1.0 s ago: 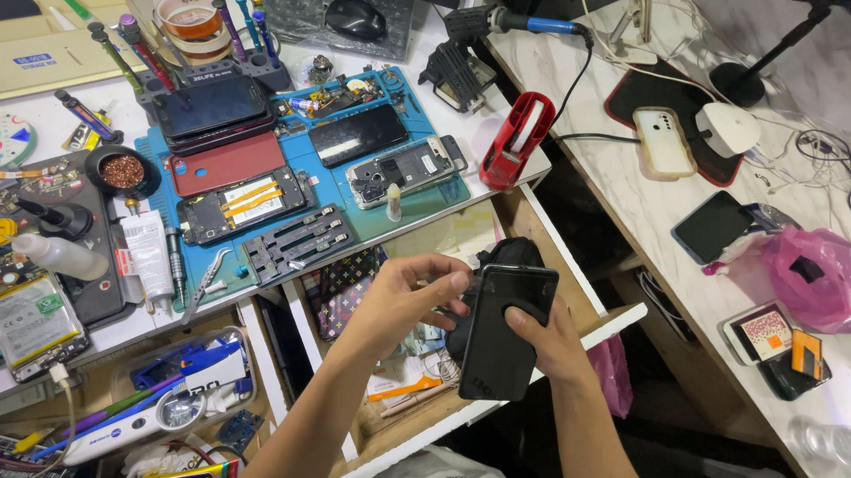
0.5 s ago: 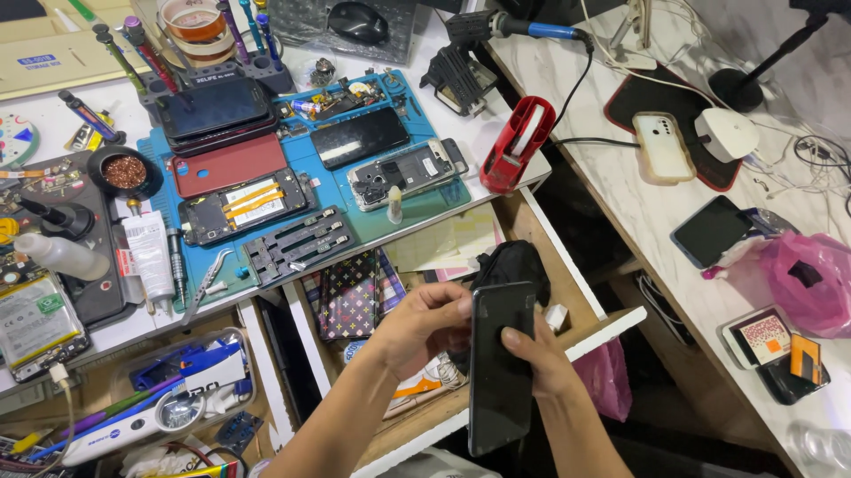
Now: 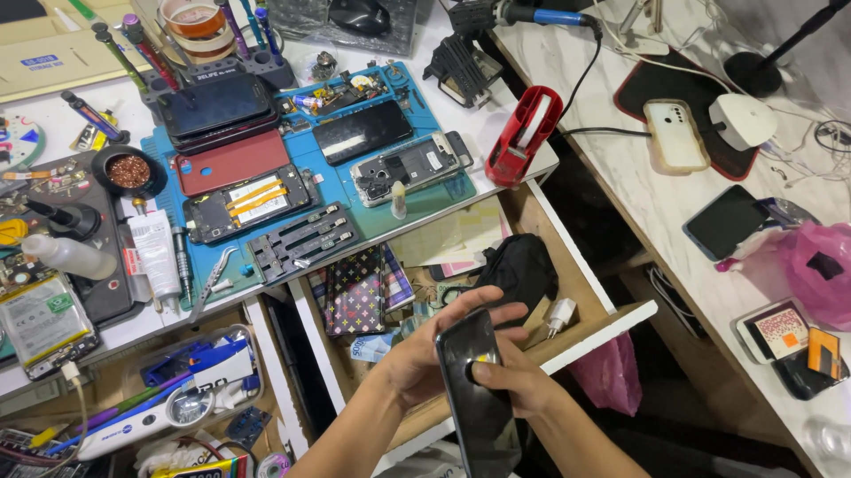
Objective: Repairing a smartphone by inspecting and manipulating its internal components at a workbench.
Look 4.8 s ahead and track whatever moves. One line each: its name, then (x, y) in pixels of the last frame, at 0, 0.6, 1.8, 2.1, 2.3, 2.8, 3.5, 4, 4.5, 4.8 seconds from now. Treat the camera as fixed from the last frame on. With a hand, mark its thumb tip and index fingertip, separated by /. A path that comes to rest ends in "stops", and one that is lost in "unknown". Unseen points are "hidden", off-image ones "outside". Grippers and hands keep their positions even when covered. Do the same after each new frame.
black smartphone: (479, 394) (480, 359) (578, 283) (594, 299) (588, 301) (588, 297) (585, 299) (525, 330) (524, 331) (520, 306)
small piece of clear tape: hidden hidden hidden hidden hidden (520, 161) (535, 216) (484, 265) (480, 263) (455, 257)
left hand: (467, 353)/(499, 296) (444, 328)/(454, 276) (531, 138)/(520, 147) (529, 136)/(523, 144) (528, 144)/(524, 152) (521, 165)/(521, 170) (534, 215)/(532, 217) (489, 265)/(483, 262) (471, 262)/(486, 257) (449, 253)/(451, 255)
right hand: (475, 366)/(439, 333) (448, 345)/(473, 345) (590, 268)/(586, 254) (608, 283)/(604, 265) (605, 285)/(600, 268) (606, 280)/(600, 265) (599, 282)/(591, 265) (530, 321)/(521, 281) (543, 309)/(534, 288) (522, 290)/(519, 257)

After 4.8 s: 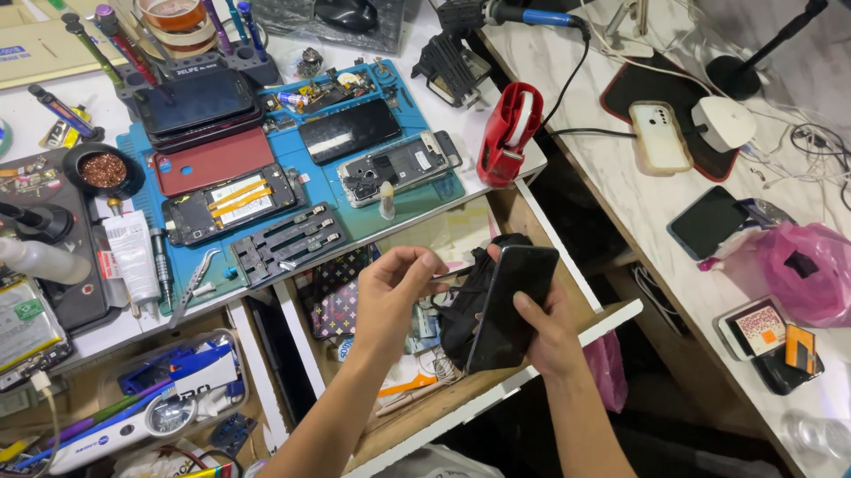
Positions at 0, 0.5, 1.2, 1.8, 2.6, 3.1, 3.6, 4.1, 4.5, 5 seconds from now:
black smartphone: (511, 308) (502, 307) (497, 311) (498, 311) (497, 311) (494, 317) (497, 317) (502, 319) (500, 354) (507, 392)
small piece of clear tape: (445, 259) (469, 260) (469, 267) (470, 267) (468, 269) (465, 268) (468, 270) (468, 269) hidden hidden
left hand: (439, 255)/(442, 257) (464, 268)/(463, 268) (455, 270)/(454, 258) (461, 271)/(453, 249) (465, 269)/(450, 228) (458, 270)/(449, 225) (467, 276)/(438, 210) (466, 271)/(465, 273) (472, 297)/(473, 307) (493, 342)/(513, 287)
right hand: (513, 292)/(510, 259) (496, 297)/(508, 253) (487, 306)/(498, 259) (487, 303)/(498, 257) (487, 301)/(496, 255) (485, 306)/(494, 259) (491, 305)/(499, 261) (502, 304)/(505, 269) (503, 334)/(489, 304) (515, 381)/(481, 354)

